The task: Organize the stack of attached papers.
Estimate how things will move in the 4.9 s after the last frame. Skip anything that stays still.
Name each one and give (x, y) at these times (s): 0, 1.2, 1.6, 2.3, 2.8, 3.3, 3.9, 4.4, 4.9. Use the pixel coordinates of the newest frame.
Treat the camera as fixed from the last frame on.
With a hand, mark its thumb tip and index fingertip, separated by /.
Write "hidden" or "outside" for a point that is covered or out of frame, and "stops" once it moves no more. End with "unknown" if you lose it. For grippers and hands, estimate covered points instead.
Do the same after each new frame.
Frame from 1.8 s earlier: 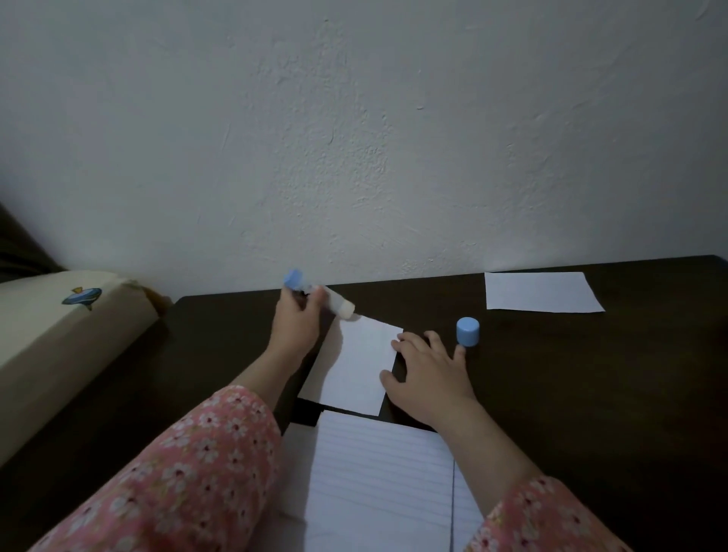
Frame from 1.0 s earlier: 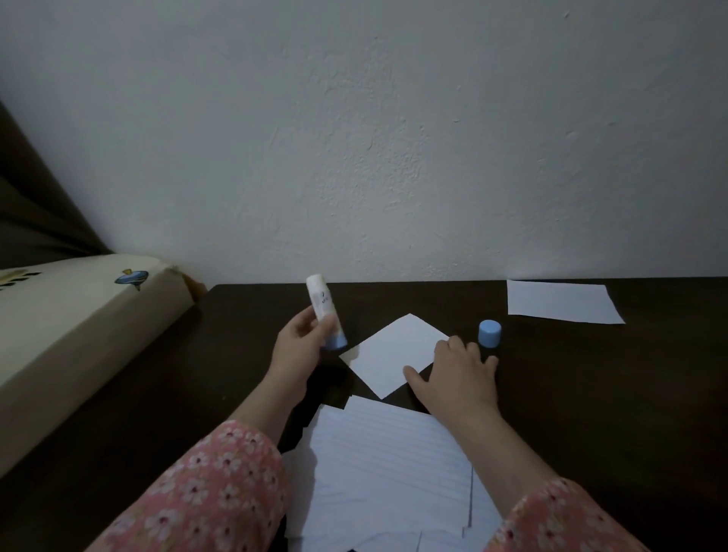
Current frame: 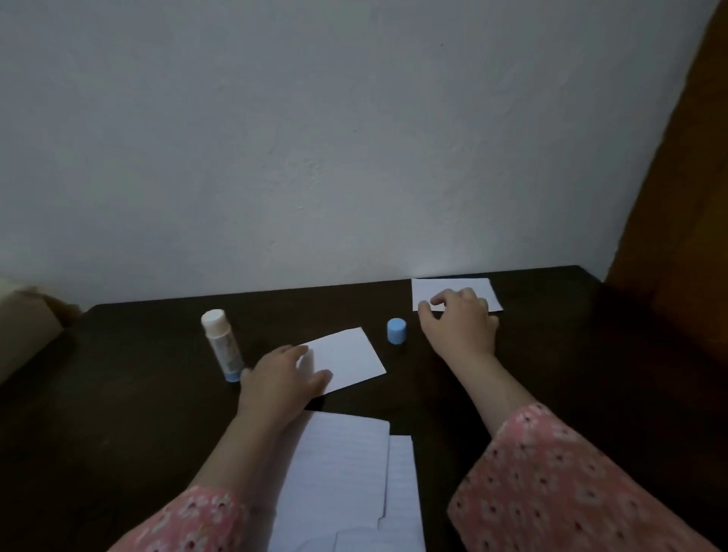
small white paper sheet: (341, 360) (326, 378) (326, 378) hidden hidden hidden hidden hidden hidden
small lined paper sheet: (453, 289) (356, 298) (319, 323) (333, 356) stops
left hand: (329, 366)/(307, 342) (325, 323)/(319, 306) (276, 334)/(283, 328) (289, 358)/(290, 355) (292, 361)/(293, 358) (336, 358)/(334, 332) (332, 358)/(299, 334) (323, 374)/(318, 344) (305, 370)/(301, 346)
right hand: (425, 299)/(436, 296) (355, 303)/(370, 289) (355, 322)/(383, 292) (383, 349)/(384, 332) (383, 357)/(382, 342) (337, 361)/(331, 337) (343, 360)/(360, 328) (335, 375)/(334, 345) (344, 365)/(358, 336)

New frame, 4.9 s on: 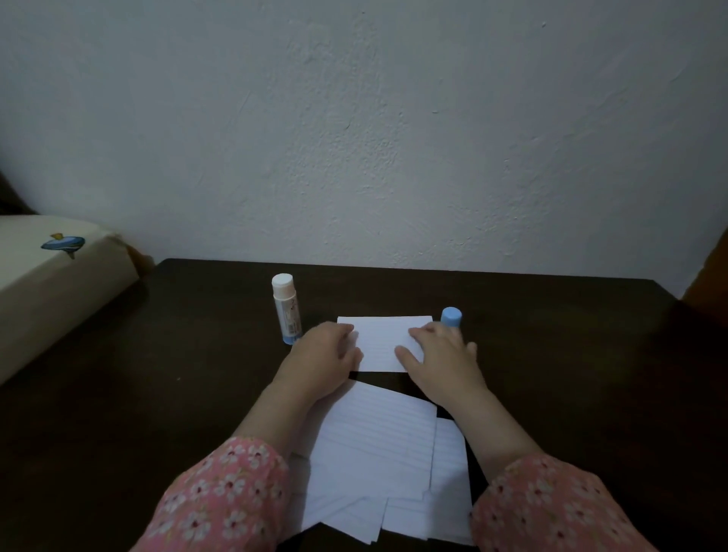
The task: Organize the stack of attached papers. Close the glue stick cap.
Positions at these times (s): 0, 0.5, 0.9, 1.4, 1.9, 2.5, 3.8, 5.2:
small lined paper sheet: (384, 344) (386, 345) (387, 338) (369, 415) (378, 421) hidden hidden hidden
stack of lined papers: (373, 458) (373, 458) (373, 458) (373, 458) (361, 451) (368, 422) (407, 355) (393, 341)
left hand: (360, 343)/(357, 320) (365, 347)/(354, 307) (364, 333)/(361, 294) (327, 415)/(340, 369) (362, 419)/(353, 373) (360, 414)/(315, 406) (393, 358)/(372, 328) (304, 324)/(285, 309)
right hand: (397, 344)/(411, 319) (394, 356)/(410, 310) (409, 327)/(422, 293) (395, 408)/(395, 347) (382, 470)/(395, 369) (356, 454)/(420, 389) (424, 350)/(437, 325) (426, 343)/(428, 328)

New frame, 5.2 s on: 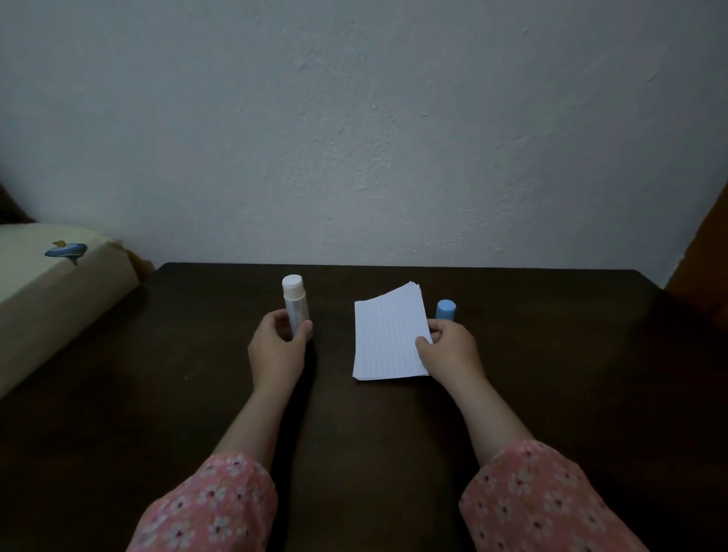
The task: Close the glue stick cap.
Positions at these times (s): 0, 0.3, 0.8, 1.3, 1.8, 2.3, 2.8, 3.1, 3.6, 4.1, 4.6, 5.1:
white glue stick with blue base: (297, 307) (316, 313) (329, 311) (354, 302) (384, 316) (389, 345) (404, 351) (445, 365) (445, 361) stops
blue glue stick cap: (446, 311) (446, 311) (446, 311) (449, 308) (446, 303) (446, 381) (462, 417) stops
stack of lined papers: (391, 335) (398, 338) (410, 339) stops
left hand: (306, 321)/(286, 308) (324, 328)/(305, 311) (336, 326)/(319, 308) (360, 309)/(347, 296) (371, 321)/(379, 316) (379, 357)/(394, 359) (398, 361)/(412, 359) (434, 392)/(429, 363) (429, 405)/(414, 385) (415, 373)/(417, 394) (405, 363)/(419, 402) (400, 366)/(416, 399)
right hand: (423, 336)/(424, 321) (431, 341)/(432, 331) (425, 320)/(440, 304) (448, 308)/(461, 286) (452, 292)/(446, 278) (424, 371)/(427, 362) (426, 359)/(434, 341) (443, 364)/(438, 365) (440, 355)/(438, 354) (435, 347)/(430, 349) stops

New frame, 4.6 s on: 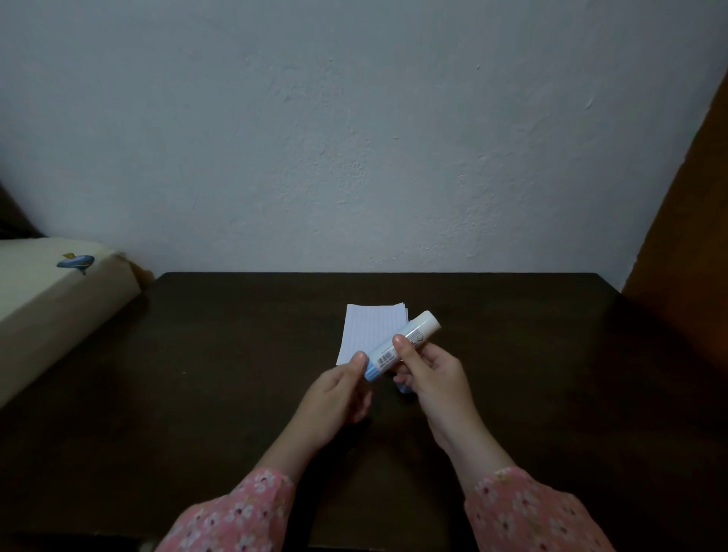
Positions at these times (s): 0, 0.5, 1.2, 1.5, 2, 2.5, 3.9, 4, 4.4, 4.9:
left hand: (369, 351)/(383, 385) (367, 355)/(382, 383) (368, 357)/(378, 369) (370, 351)/(372, 377) (364, 351)/(369, 383) (360, 347)/(371, 378) (370, 355)/(374, 365) stops

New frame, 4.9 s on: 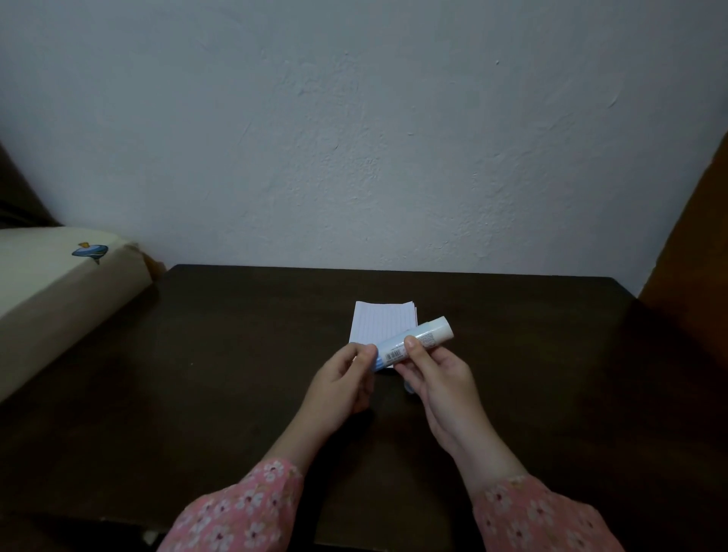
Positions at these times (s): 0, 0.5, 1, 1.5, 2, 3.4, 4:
white glue stick with blue base: (411, 344) (400, 351) (371, 344) (384, 363) (389, 365) (374, 367) (374, 372)
blue glue stick cap: (408, 387) (412, 382) (414, 377) (429, 339) (416, 345) (406, 361) (405, 367)
left hand: (374, 345)/(381, 369) (375, 345)/(385, 355) (351, 336)/(369, 361) (361, 349)/(373, 374) (380, 357)/(372, 390) (367, 353)/(353, 390) (368, 352)/(350, 390)
right hand: (406, 338)/(400, 334) (393, 344)/(393, 340) (400, 381)/(410, 349) (434, 334)/(439, 321) (420, 340)/(423, 324) (407, 348)/(402, 363) (412, 352)/(400, 365)

